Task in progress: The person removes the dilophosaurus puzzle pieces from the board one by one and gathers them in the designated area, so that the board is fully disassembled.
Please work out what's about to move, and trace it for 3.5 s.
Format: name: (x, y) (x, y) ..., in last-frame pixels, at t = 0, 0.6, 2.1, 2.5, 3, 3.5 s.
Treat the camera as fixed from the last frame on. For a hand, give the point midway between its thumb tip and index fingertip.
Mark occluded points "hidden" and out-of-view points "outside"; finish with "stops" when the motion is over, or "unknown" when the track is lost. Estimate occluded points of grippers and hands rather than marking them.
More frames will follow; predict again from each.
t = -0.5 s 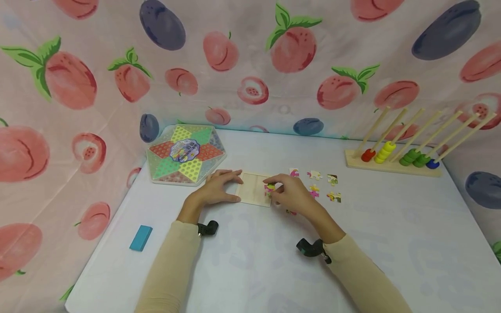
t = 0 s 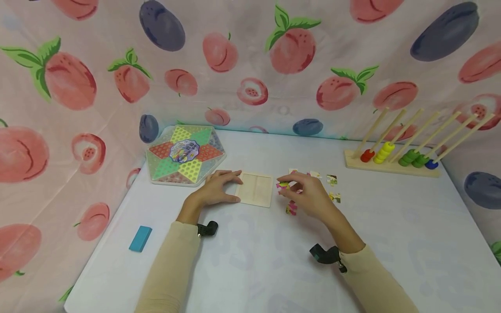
pink and yellow jigsaw puzzle piece: (283, 186) (309, 190) (336, 214) stops
right hand: (280, 187) (306, 191) (336, 213) stops

